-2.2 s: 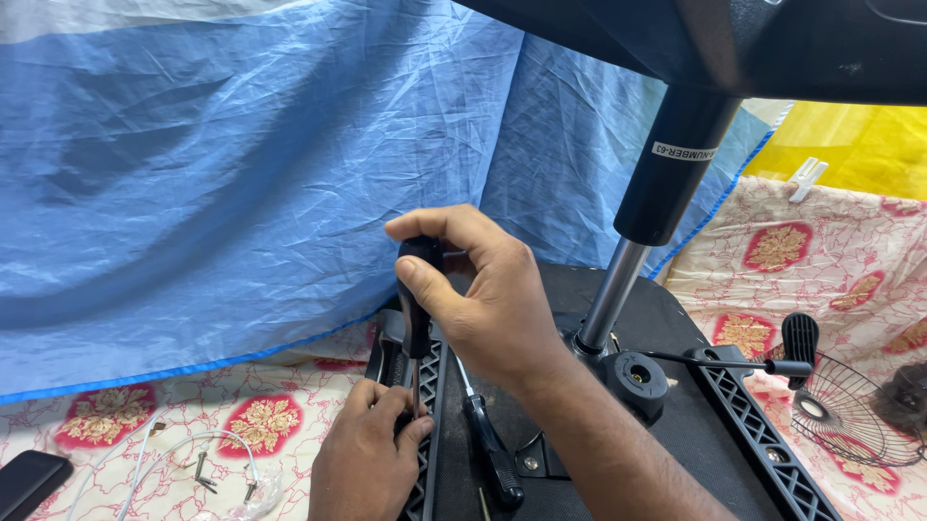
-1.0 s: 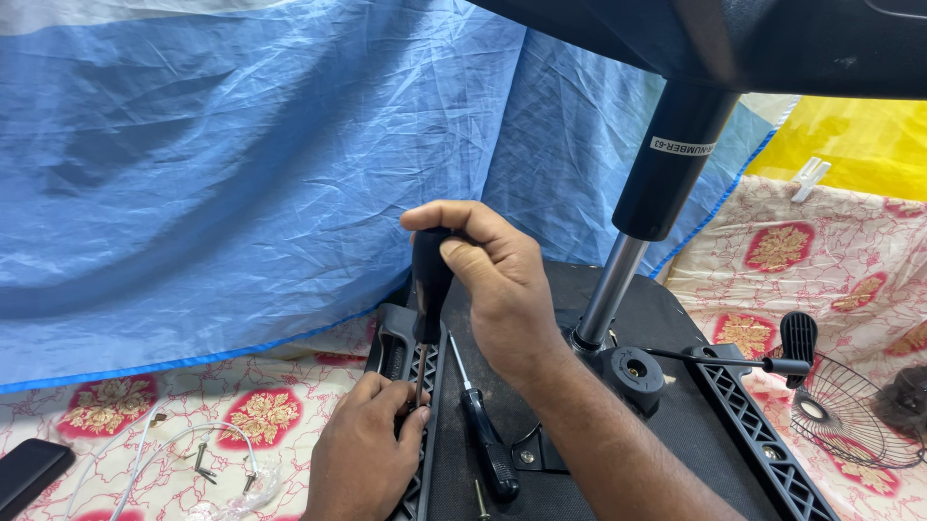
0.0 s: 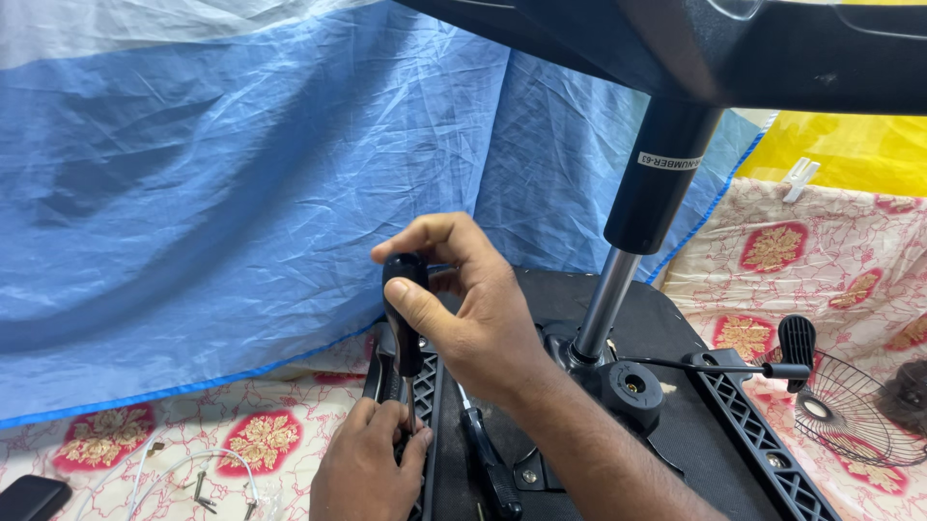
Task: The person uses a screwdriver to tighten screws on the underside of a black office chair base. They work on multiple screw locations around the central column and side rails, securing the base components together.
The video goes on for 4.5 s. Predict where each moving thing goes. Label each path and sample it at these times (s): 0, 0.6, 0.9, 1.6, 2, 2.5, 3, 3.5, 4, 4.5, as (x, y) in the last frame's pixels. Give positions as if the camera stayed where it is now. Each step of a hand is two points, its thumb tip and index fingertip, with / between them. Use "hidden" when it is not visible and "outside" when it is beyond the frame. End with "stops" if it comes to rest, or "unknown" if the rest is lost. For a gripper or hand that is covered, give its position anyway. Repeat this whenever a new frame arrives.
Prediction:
black-handled screwdriver: (407, 342) (427, 339) (425, 342) (419, 332) (424, 337) (429, 333) (421, 337) (417, 339) (419, 338) (410, 337)
right hand: (396, 289)/(399, 255) (432, 275)/(426, 258) (416, 271)/(431, 250) (401, 279)/(403, 245) (423, 276)/(430, 256) (421, 268)/(427, 240) (429, 273)/(405, 245) (406, 272)/(404, 251) (402, 277)/(414, 255) (419, 273)/(401, 247)

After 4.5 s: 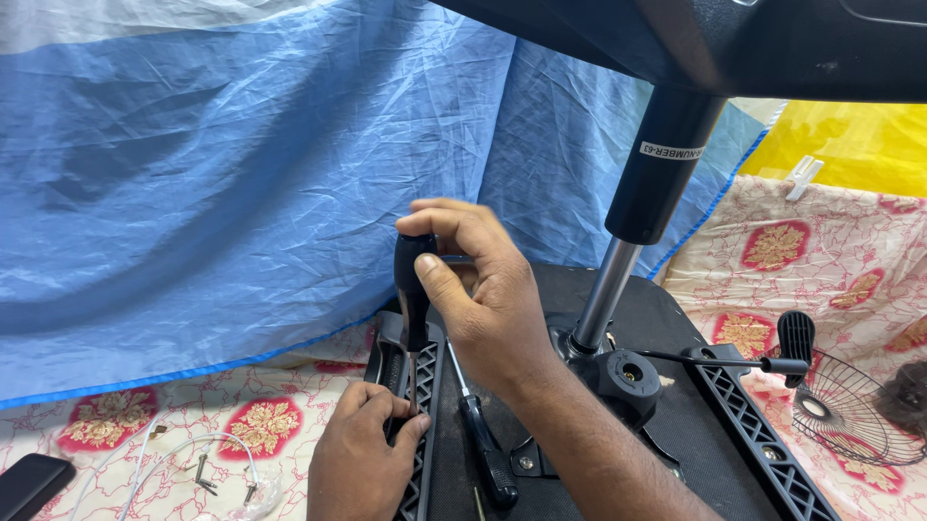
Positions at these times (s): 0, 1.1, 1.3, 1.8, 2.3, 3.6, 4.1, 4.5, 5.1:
black-handled screwdriver: (414, 321) (424, 320) (459, 306) (499, 348) (525, 337) (683, 366) (618, 384) (537, 346) (444, 368)
long metal bolt: hidden hidden hidden hidden hidden (517, 460) (506, 480) stops
left hand: (428, 417)/(406, 413) (424, 419)/(404, 409) (425, 417)/(400, 413) (434, 400)/(399, 421) (427, 424)/(405, 420) (498, 425)/(493, 370) (483, 485)/(472, 436) (456, 405)/(466, 401) (383, 294)/(435, 292)
right hand: (423, 259)/(406, 233) (421, 255)/(428, 226) (468, 240)/(466, 212) (503, 291)/(486, 278) (494, 303)/(502, 297) (770, 267)/(766, 268) (685, 291)/(667, 303) (607, 270)/(583, 278) (440, 388)/(436, 332)

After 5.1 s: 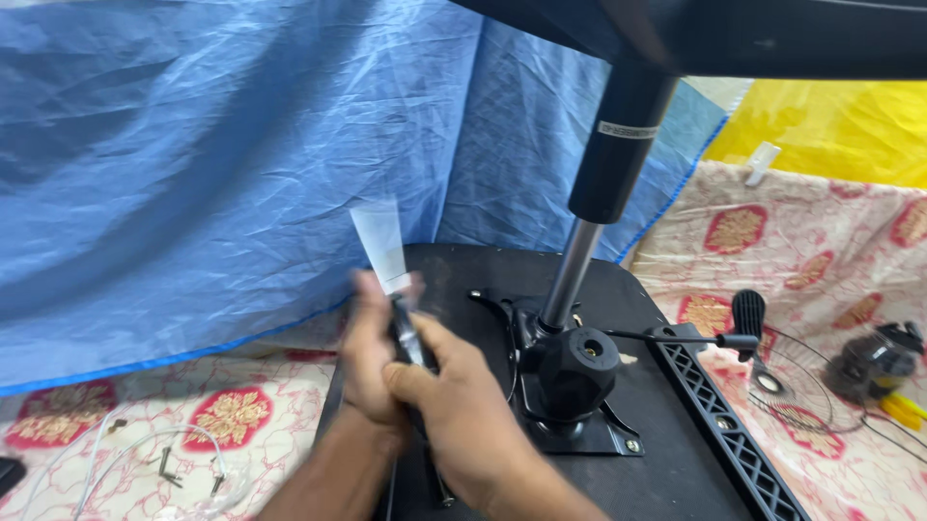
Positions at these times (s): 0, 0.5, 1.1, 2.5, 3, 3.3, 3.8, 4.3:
black-handled screwdriver: (411, 347) (391, 376) (474, 338) (438, 454) (461, 430) (473, 412) (468, 424) (490, 463)
left hand: (350, 276)/(404, 276) (296, 280)/(340, 308) (406, 425)/(344, 372) (392, 455)/(341, 374) (396, 440)/(362, 372) (391, 438)/(358, 375) (385, 448)/(343, 418) (392, 444)/(352, 409)
right hand: (408, 366)/(404, 313) (366, 425)/(369, 311) (507, 387)/(479, 328) (434, 516)/(460, 435) (481, 469)/(484, 419) (486, 444)/(489, 406) (476, 456)/(482, 411) (521, 499)/(509, 442)

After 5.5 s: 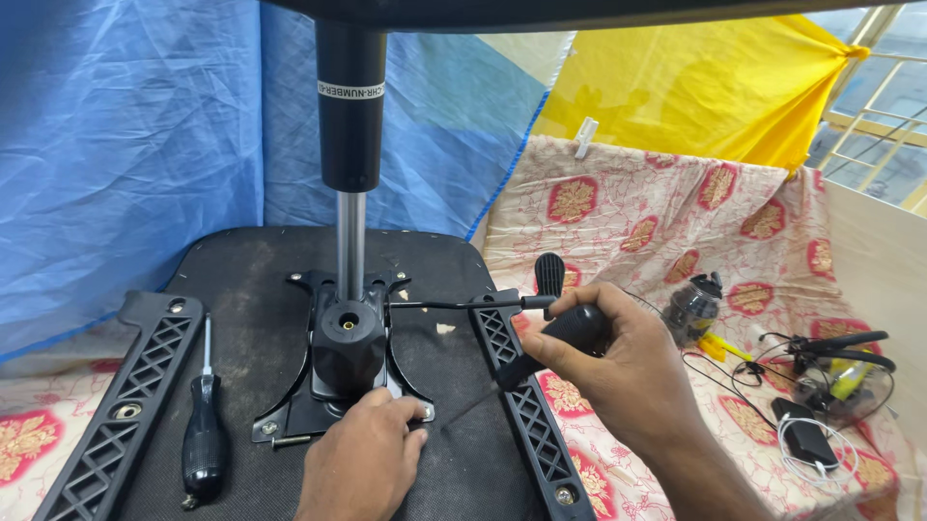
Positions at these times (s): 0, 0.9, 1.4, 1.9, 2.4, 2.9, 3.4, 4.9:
black-handled screwdriver: (527, 363) (458, 335) (452, 333) (466, 328) (456, 331) (438, 328) (436, 339) (448, 322)
right hand: (530, 343)/(554, 322) (426, 309)/(471, 287) (429, 288)/(445, 275) (456, 291)/(465, 280) (438, 293)/(459, 292) (442, 253)/(429, 272) (457, 281)/(443, 270) (482, 254)/(473, 244)

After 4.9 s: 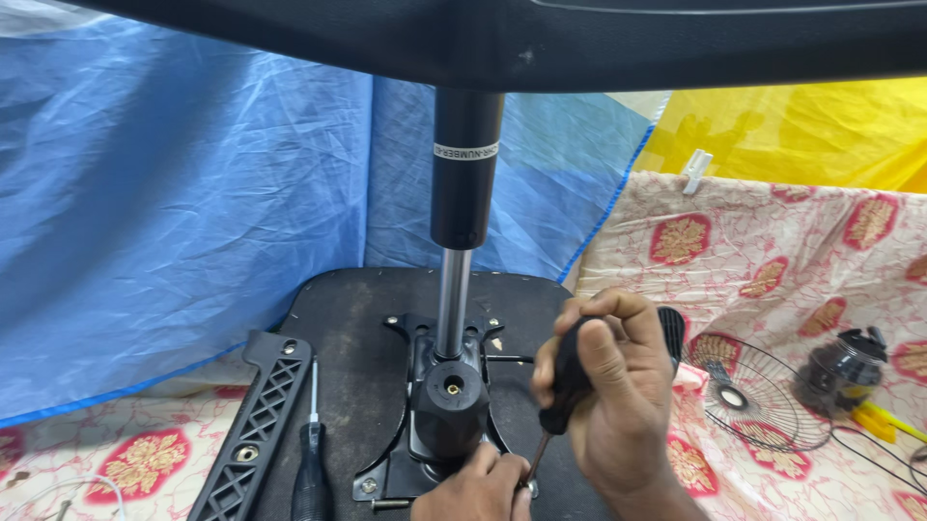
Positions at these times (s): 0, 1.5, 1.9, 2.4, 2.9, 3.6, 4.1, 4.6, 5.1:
right hand: (601, 326)/(587, 310) (651, 312)/(579, 319) (614, 320)/(570, 311) (605, 320)/(572, 304) (595, 334)/(570, 333) (628, 332)/(619, 308) (560, 325)/(568, 299) (575, 326)/(584, 292) (606, 335)/(585, 298)

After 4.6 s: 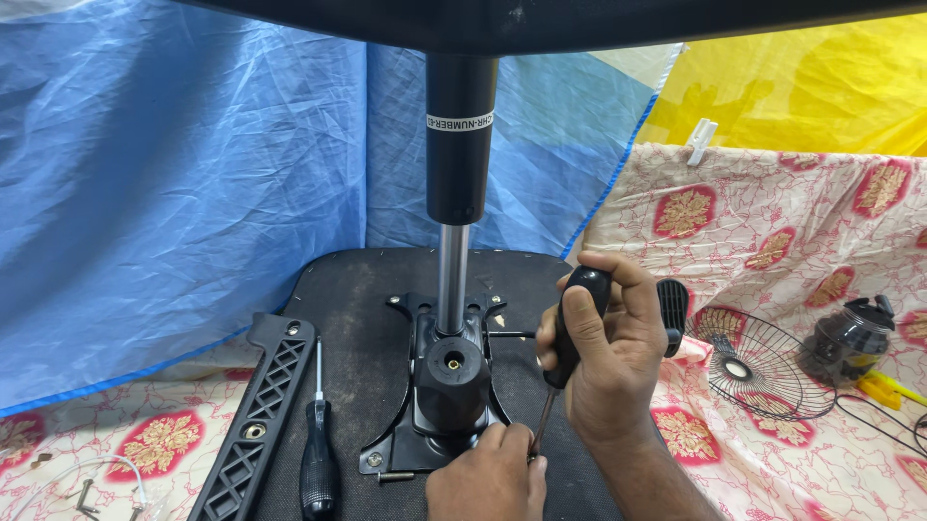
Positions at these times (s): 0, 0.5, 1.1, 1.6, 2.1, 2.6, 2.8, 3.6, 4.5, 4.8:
black-handled screwdriver: (563, 359) (562, 361) (565, 362) (572, 367) (560, 361) (572, 363) (561, 358) (572, 359) (567, 378) (586, 377)
right hand: (578, 293)/(588, 259) (609, 300)/(589, 264) (575, 301)/(584, 274) (579, 313)/(602, 285) (572, 304)/(580, 269) (581, 303)/(590, 279) (589, 295)/(581, 267) (606, 294)/(587, 268) (571, 343)/(596, 308) (648, 333)/(654, 313)

